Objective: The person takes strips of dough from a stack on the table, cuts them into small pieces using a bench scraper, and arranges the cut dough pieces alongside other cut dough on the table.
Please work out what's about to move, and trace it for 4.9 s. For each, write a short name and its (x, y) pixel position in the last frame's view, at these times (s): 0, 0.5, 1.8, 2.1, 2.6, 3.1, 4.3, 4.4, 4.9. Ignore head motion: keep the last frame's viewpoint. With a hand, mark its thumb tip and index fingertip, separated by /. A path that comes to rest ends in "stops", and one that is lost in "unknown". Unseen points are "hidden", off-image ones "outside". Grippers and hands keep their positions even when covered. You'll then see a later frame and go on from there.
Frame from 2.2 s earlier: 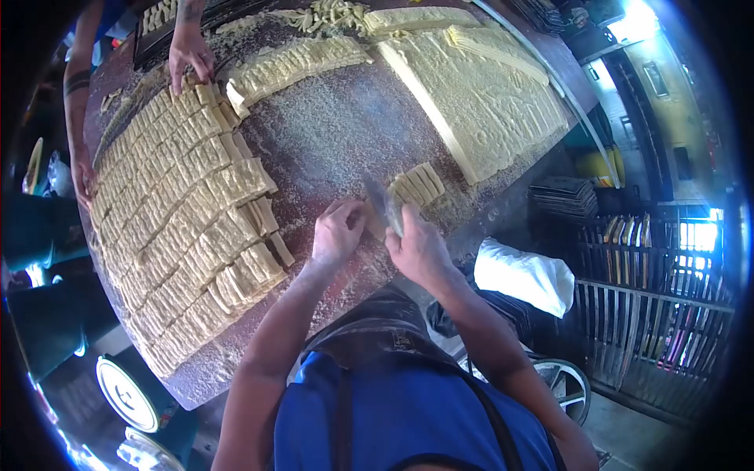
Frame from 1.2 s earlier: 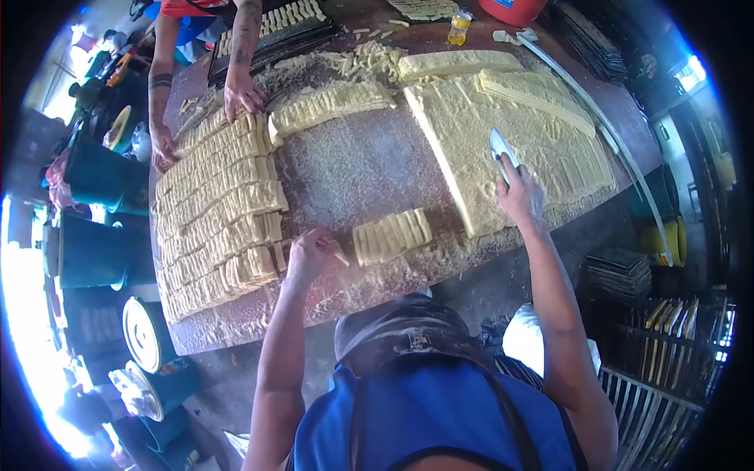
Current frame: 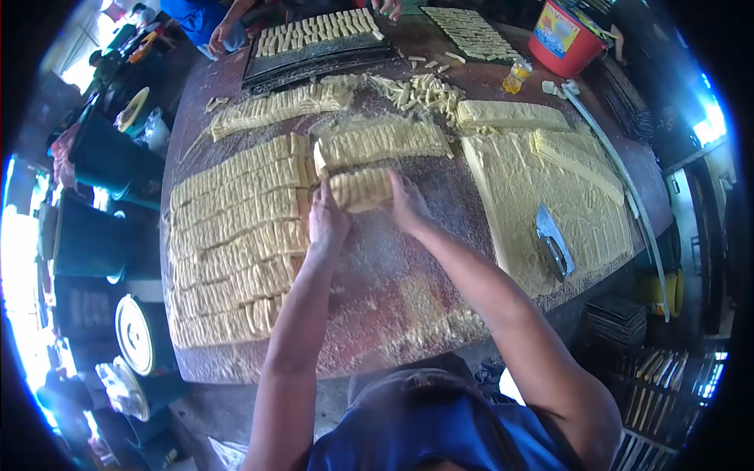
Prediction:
metal bench scraper: (554, 240) (554, 240) (554, 240) (554, 240) (554, 240) (554, 240) (516, 266) (527, 259) (495, 267)
long dough strip: (492, 212) (492, 212) (505, 222) (504, 215) (451, 276) (426, 310) (460, 306) (451, 307) (442, 303)
left hand: (342, 207)/(323, 176) (419, 291)/(424, 256) (489, 160)/(471, 165) (492, 158)/(485, 164) (386, 267)/(377, 253) (321, 341)/(285, 349) (507, 293)/(512, 260) (501, 283)/(501, 269) (497, 283)/(496, 279)
right hand: (372, 205)/(385, 166) (522, 234)/(528, 217) (519, 285)/(519, 285) (518, 282)/(519, 278) (519, 277)/(508, 266) (503, 280)/(502, 262) (526, 273)/(532, 251) (535, 275)/(542, 254) (506, 297)/(511, 280)

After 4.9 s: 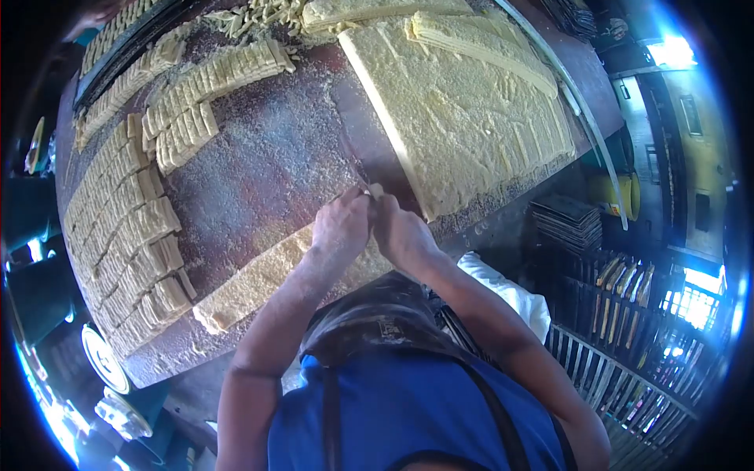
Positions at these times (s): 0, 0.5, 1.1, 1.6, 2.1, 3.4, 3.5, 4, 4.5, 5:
metal bench scraper: (368, 191) (446, 150) (434, 194) (383, 219) (362, 197) (361, 233) (361, 234) (357, 235) (344, 224) (334, 221)
long dough strip: (286, 259) (306, 254) (306, 254) (281, 268) (278, 262) (272, 263) (272, 261) (269, 265) (264, 270) (261, 270)
small dough offcut: (377, 191) (390, 209) (307, 43) hidden hidden hidden hidden hidden hidden hidden
left hand: (367, 214)/(365, 208) (400, 202)/(374, 192) (308, 18)/(295, 38) (359, 214)/(356, 203) (349, 218)/(350, 212) (338, 228)/(335, 217) (335, 228)/(335, 217) (329, 231)/(328, 220) (318, 236)/(317, 223) (313, 240)/(314, 228)
right hand: (382, 231)/(389, 206) (459, 179)/(466, 166) (447, 217)/(448, 191) (390, 247)/(402, 230) (368, 225)/(376, 211) (359, 258)/(375, 243) (361, 261)/(375, 246) (355, 259)/(370, 243) (345, 255)/(360, 240) (333, 245)/(345, 221)

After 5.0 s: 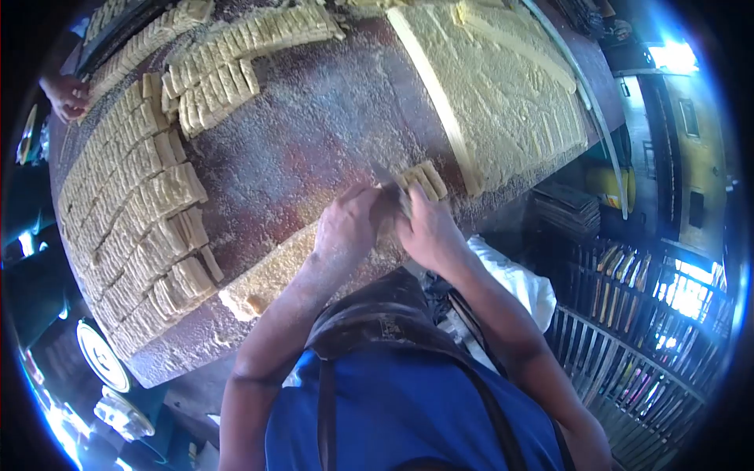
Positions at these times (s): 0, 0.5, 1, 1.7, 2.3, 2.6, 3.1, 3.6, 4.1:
metal bench scraper: (392, 191) (372, 196) (391, 206) (376, 229) (369, 235) (348, 208) (335, 211) (331, 218) (339, 247)
long dough strip: (320, 241) (319, 241) (326, 244) (315, 245) (312, 243) (308, 243) (307, 244) (301, 248) (298, 249)
left hand: (376, 209)/(376, 197) (362, 214)/(365, 205) (362, 220)/(365, 206) (348, 223)/(349, 208) (343, 227)/(340, 216) (337, 231)/(339, 219) (327, 235)/(331, 223) (320, 241)/(322, 229) (310, 248)/(315, 237)
right hand: (397, 214)/(407, 191) (379, 220)/(390, 203) (399, 240)/(411, 216) (383, 257)/(398, 245) (375, 268)/(391, 252) (360, 241)/(371, 225) (348, 245)/(359, 227) (344, 253)/(355, 238) (342, 274)/(354, 255)

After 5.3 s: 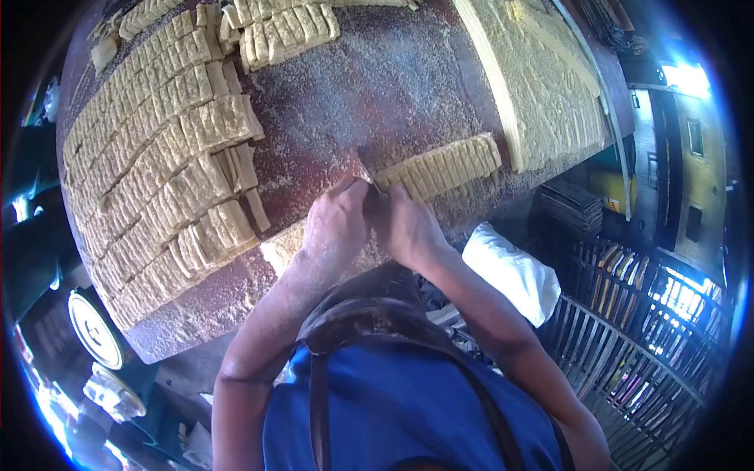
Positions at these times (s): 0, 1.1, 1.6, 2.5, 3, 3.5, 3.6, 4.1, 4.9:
metal bench scraper: (369, 180) (373, 215) (365, 233) (354, 247) (341, 248) (333, 244) (333, 257) (320, 254) (308, 270)
left hand: (364, 210)/(363, 198) (350, 217)/(351, 205) (337, 226)/(341, 212) (328, 234)/(327, 217) (315, 242)/(315, 220) (307, 246)/(305, 227) (308, 245)/(305, 227) (291, 250)/(293, 228) (286, 253)/(286, 236)
right hand: (384, 223)/(397, 206) (370, 243)/(384, 224) (371, 267)/(388, 248) (360, 279)/(374, 253) (347, 284)/(363, 269) (336, 281)/(354, 264) (338, 296)/(355, 279) (324, 287)/(343, 273) (310, 304)/(326, 288)

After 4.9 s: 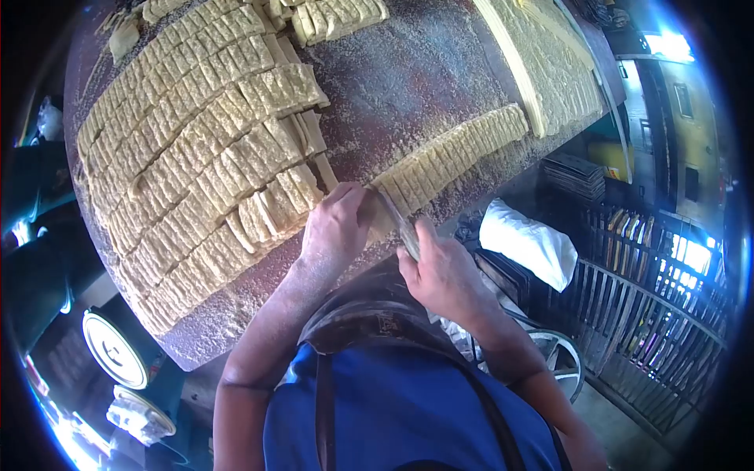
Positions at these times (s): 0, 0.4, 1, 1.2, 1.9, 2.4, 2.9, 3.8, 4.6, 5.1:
metal bench scraper: (397, 221) (386, 201) (368, 195) (370, 189) (356, 197) (368, 239) (361, 238) (492, 206) (557, 166) (574, 99)
long dough strip: (423, 170) (423, 168) (425, 165) (430, 160) (427, 162) (427, 163) (429, 151) stops
small dough offcut: hidden hidden hidden hidden hidden hidden (331, 239) (338, 253) (411, 5) hidden
left hand: (364, 213)/(364, 195) (359, 217)/(354, 198) (354, 212)/(355, 198) (355, 216)/(353, 198) (345, 219)/(344, 204) (340, 222)/(339, 210) (333, 233)/(333, 218) (332, 261)/(329, 249) (424, 9)/(400, 10) (377, 132)/(353, 113)
right hand: (402, 255)/(416, 238) (395, 239)/(412, 222) (367, 225)/(386, 202) (377, 227)/(392, 205) (361, 233)/(374, 216) (370, 277)/(386, 255) (364, 273)/(380, 253) (500, 230)/(506, 219) (568, 188)/(566, 174) (581, 110)/(579, 95)

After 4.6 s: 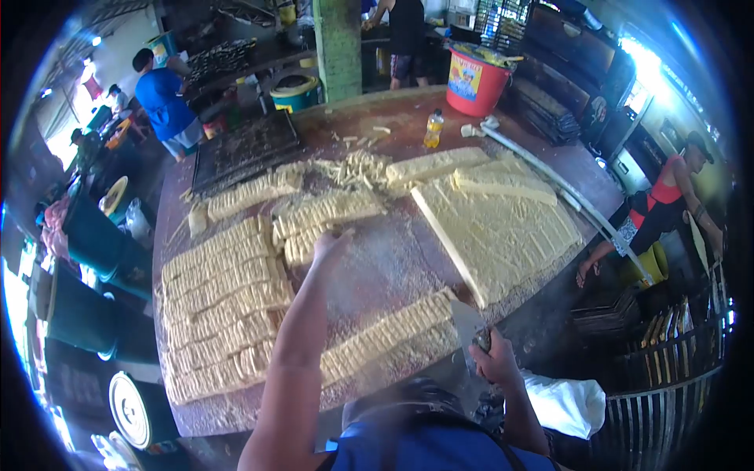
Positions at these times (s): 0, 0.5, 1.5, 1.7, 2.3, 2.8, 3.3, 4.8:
metal bench scraper: (471, 330) (503, 257) (506, 247) stops
long dough strip: (390, 334) (390, 334) (382, 318) (371, 284) (352, 247) stops
long dough strip: (456, 240) (456, 240) (456, 240) (456, 240) (456, 240) (456, 240) (456, 240) (446, 259)
left hand: (351, 235)/(344, 237) (311, 324)/(300, 313) (344, 359)/(310, 345) (335, 318)/(305, 303) (314, 280)/(287, 263) (360, 344)/(353, 324) (402, 303)/(393, 284) (402, 241)/(394, 241)
right hand: (472, 347)/(477, 335) (503, 266)/(502, 252) (426, 322)/(445, 283) (414, 286)/(431, 249) (390, 249)/(401, 216) (430, 346)/(428, 316) (508, 303)/(502, 301) (499, 270)/(493, 262)

